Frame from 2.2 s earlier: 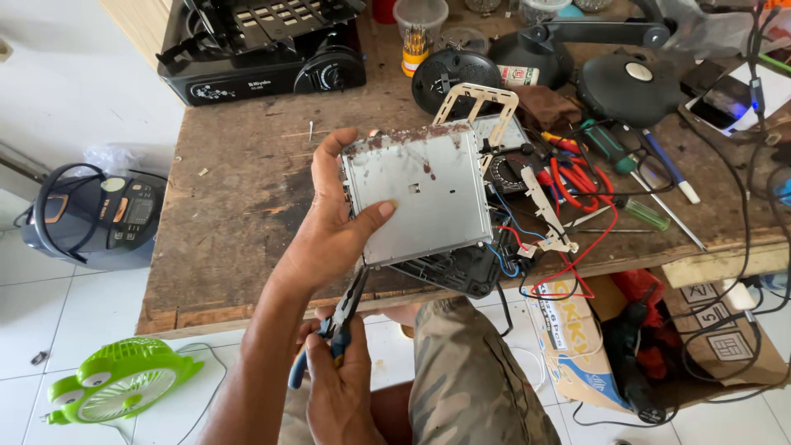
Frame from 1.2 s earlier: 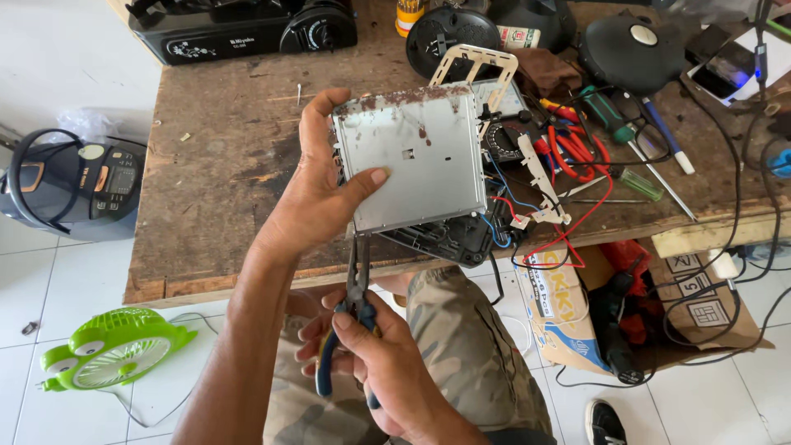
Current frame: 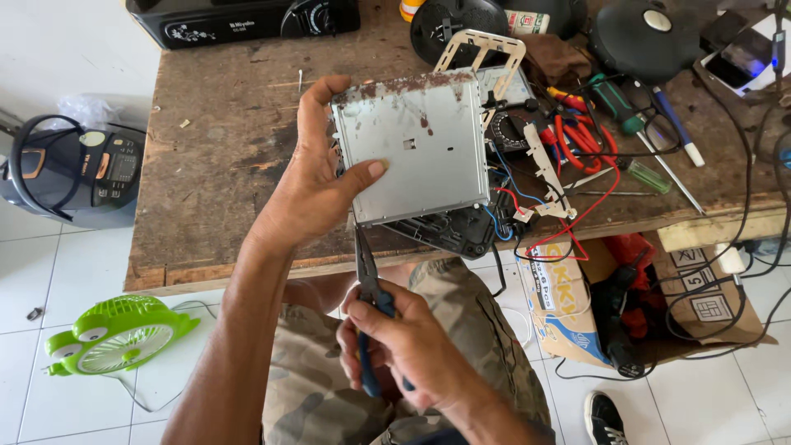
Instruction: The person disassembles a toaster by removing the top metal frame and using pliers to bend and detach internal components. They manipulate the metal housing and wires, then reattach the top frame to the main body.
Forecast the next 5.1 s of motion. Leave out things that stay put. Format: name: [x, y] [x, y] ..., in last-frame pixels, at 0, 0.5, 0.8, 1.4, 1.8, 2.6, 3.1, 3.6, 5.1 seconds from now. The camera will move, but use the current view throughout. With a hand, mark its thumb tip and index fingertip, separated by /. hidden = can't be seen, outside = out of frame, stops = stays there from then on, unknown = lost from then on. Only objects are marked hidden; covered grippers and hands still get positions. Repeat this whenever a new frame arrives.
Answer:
rusty metal toaster body with black base: [412, 151] [416, 150] [415, 154] [415, 157] [413, 158] [415, 164] [414, 162] [410, 151] [353, 165]
blue and yellow long-nose pliers: [371, 292] [385, 287] [429, 300] [510, 147] [499, 153] [617, 206] [504, 264] [504, 260] [481, 192]
left hand: [382, 161]/[348, 84] [383, 166]/[354, 86] [382, 168]/[326, 72] [340, 173]/[322, 87] [352, 180]/[325, 94] [364, 181]/[337, 103] [349, 161]/[330, 94] [313, 113]/[328, 89] [289, 232]/[272, 199]
right hand: [349, 308]/[351, 317] [375, 305]/[364, 310] [414, 337]/[398, 312] [478, 174]/[502, 132] [473, 181]/[485, 138] [556, 210]/[589, 187] [477, 266]/[485, 247] [475, 264]/[481, 255] [462, 214]/[464, 197]

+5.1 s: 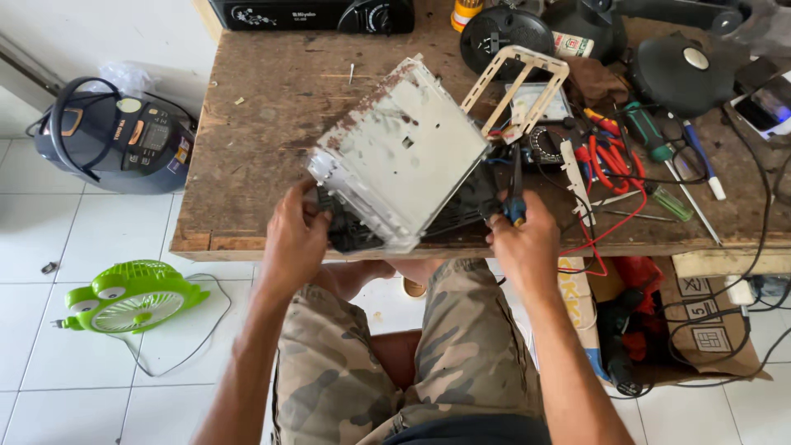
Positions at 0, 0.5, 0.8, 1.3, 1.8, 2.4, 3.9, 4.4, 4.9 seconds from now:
rusty metal toaster body with black base: [402, 158] [449, 170] [458, 172] [469, 169] [467, 165] [467, 167] stops
blue and yellow long-nose pliers: [515, 198] [535, 177] [557, 212] [503, 303] [502, 293] [501, 299] [463, 292] [470, 303] [461, 306]
left hand: [330, 215]/[315, 182] [400, 258]/[364, 227] [417, 257]/[373, 187] [482, 223]/[483, 212] [484, 222]/[484, 213] [478, 223]/[485, 214] [431, 217]/[464, 196] [438, 222]/[471, 208] [435, 220]/[468, 205]
right hand: [495, 217]/[498, 201] [520, 188]/[519, 182] [534, 220]/[533, 210] [490, 320]/[476, 301] [485, 307]/[474, 295] [508, 313]/[482, 313] [439, 307]/[433, 300] [479, 322]/[457, 323] [455, 329]/[426, 317]

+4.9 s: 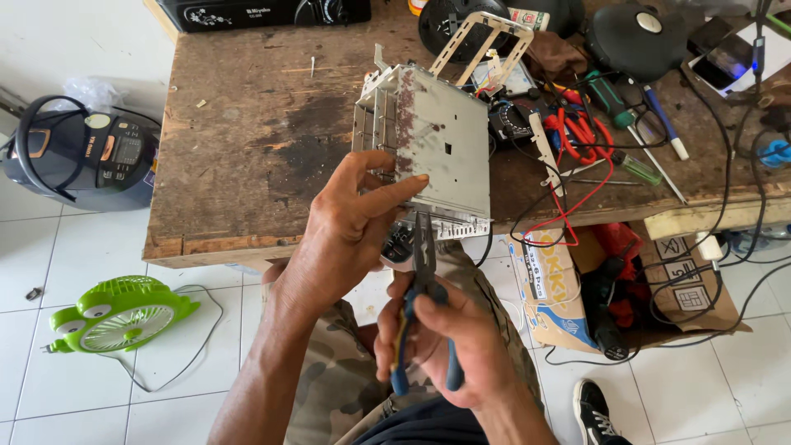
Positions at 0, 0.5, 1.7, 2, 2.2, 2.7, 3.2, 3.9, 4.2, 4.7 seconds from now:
rusty metal toaster body with black base: [425, 148] [424, 148] [425, 147] [423, 147] [424, 146] [422, 137] [414, 137] [411, 138] [414, 136] [405, 149]
blue and yellow long-nose pliers: [425, 282] [423, 278] [424, 273] [442, 282] [535, 228] [519, 181] [518, 134] [501, 139] [495, 158] [472, 200]
left hand: [394, 201]/[422, 182] [395, 203]/[424, 182] [395, 201]/[422, 182] [389, 201]/[417, 174] [391, 201]/[421, 167] [423, 181]/[417, 123] [421, 131]/[409, 87] [417, 142]/[420, 122] [410, 162]/[415, 146] [389, 206]/[383, 174]
right hand: [419, 305]/[393, 297] [407, 293]/[394, 287] [413, 292]/[395, 296] [414, 304]/[408, 285] [483, 235]/[520, 200] [475, 192]/[496, 170] [477, 146]/[498, 130] [464, 153]/[491, 138] [461, 173]/[488, 158] [439, 218]/[462, 203]

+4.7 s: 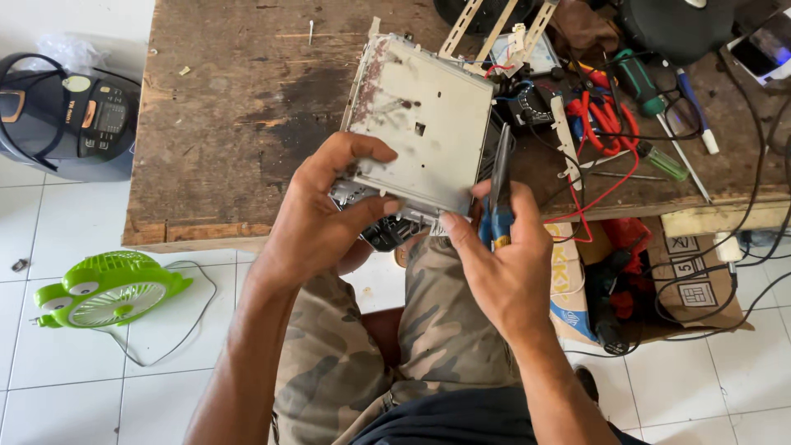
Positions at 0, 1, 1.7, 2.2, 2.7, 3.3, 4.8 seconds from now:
rusty metal toaster body with black base: [415, 136] [400, 133] [388, 135] [387, 137] [377, 134] [384, 124] [413, 134]
blue and yellow long-nose pliers: [498, 210] [499, 215] [613, 113] [610, 122] stops
left hand: [394, 201]/[389, 165] [361, 177]/[328, 120] [313, 204]/[282, 174] [312, 210]/[295, 185] [311, 191]/[304, 172] [331, 166]/[297, 143] [364, 233]/[310, 155]
right hand: [449, 216]/[476, 199] [453, 238]/[473, 206] [596, 135]/[627, 114] [618, 124]/[646, 101] [461, 93]/[479, 60] [470, 92]/[453, 92] [507, 131]/[519, 98]

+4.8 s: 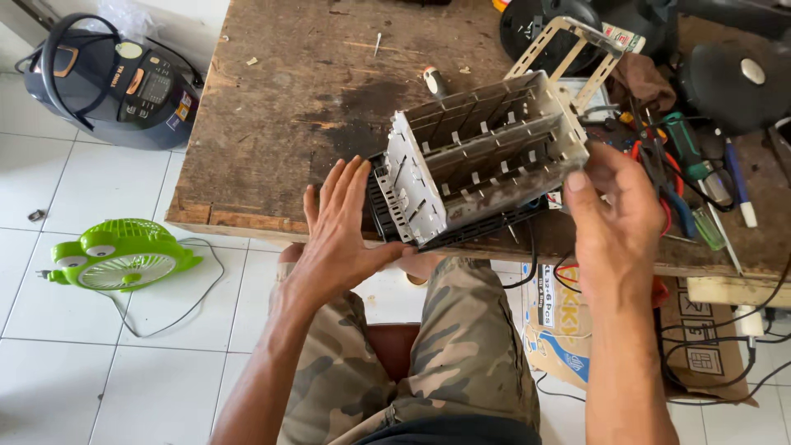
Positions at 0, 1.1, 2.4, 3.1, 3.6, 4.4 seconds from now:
rusty metal toaster body with black base: [476, 161] [474, 155] [474, 149] [456, 150] [460, 149] [446, 133]
left hand: [407, 247]/[367, 163] [416, 251]/[364, 155] [431, 210]/[376, 70] [421, 203]/[387, 61] [442, 204]/[398, 61] [429, 189]/[399, 54]
right hand: [573, 175]/[587, 145] [543, 182]/[565, 164] [561, 229]/[574, 207] [456, 242]/[461, 247] [475, 233]/[499, 212] [527, 233]/[547, 225]

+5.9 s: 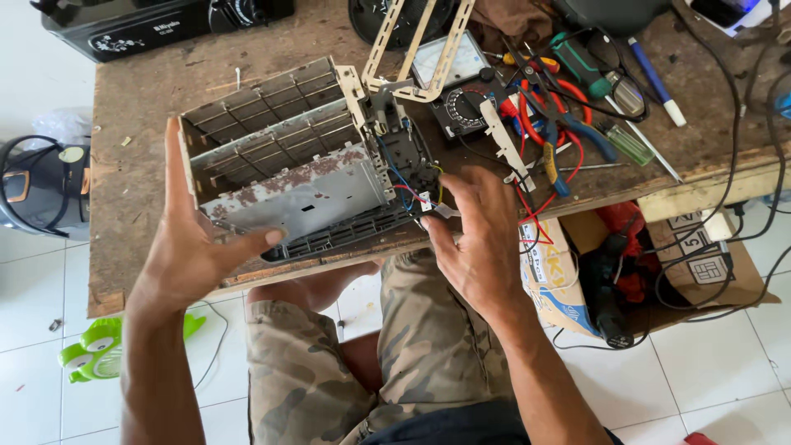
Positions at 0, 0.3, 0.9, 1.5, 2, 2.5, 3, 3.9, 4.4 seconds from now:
rusty metal toaster body with black base: [290, 161] [289, 160] [289, 159] [281, 153] [279, 152] [283, 156] [299, 154] [273, 153] [274, 161]
cream slotted metal top frame: [418, 40] [418, 40] [418, 40] [418, 40] [418, 40] [418, 40] [418, 40] [417, 31] outside
left hand: [280, 236]/[170, 123] [280, 239]/[269, 215] [270, 236]/[263, 218] [249, 220]/[254, 217] [252, 222]/[251, 212] [229, 220]/[226, 188] [263, 235]/[257, 228] [233, 237]/[215, 206] [193, 263]/[181, 230]
right hand: [428, 219]/[440, 178] [401, 205]/[404, 173] [388, 200]/[386, 190] [383, 218]/[369, 196] [383, 214]/[379, 206] [368, 211]/[377, 207] [368, 212]/[378, 210] [432, 59]/[470, 47] outside

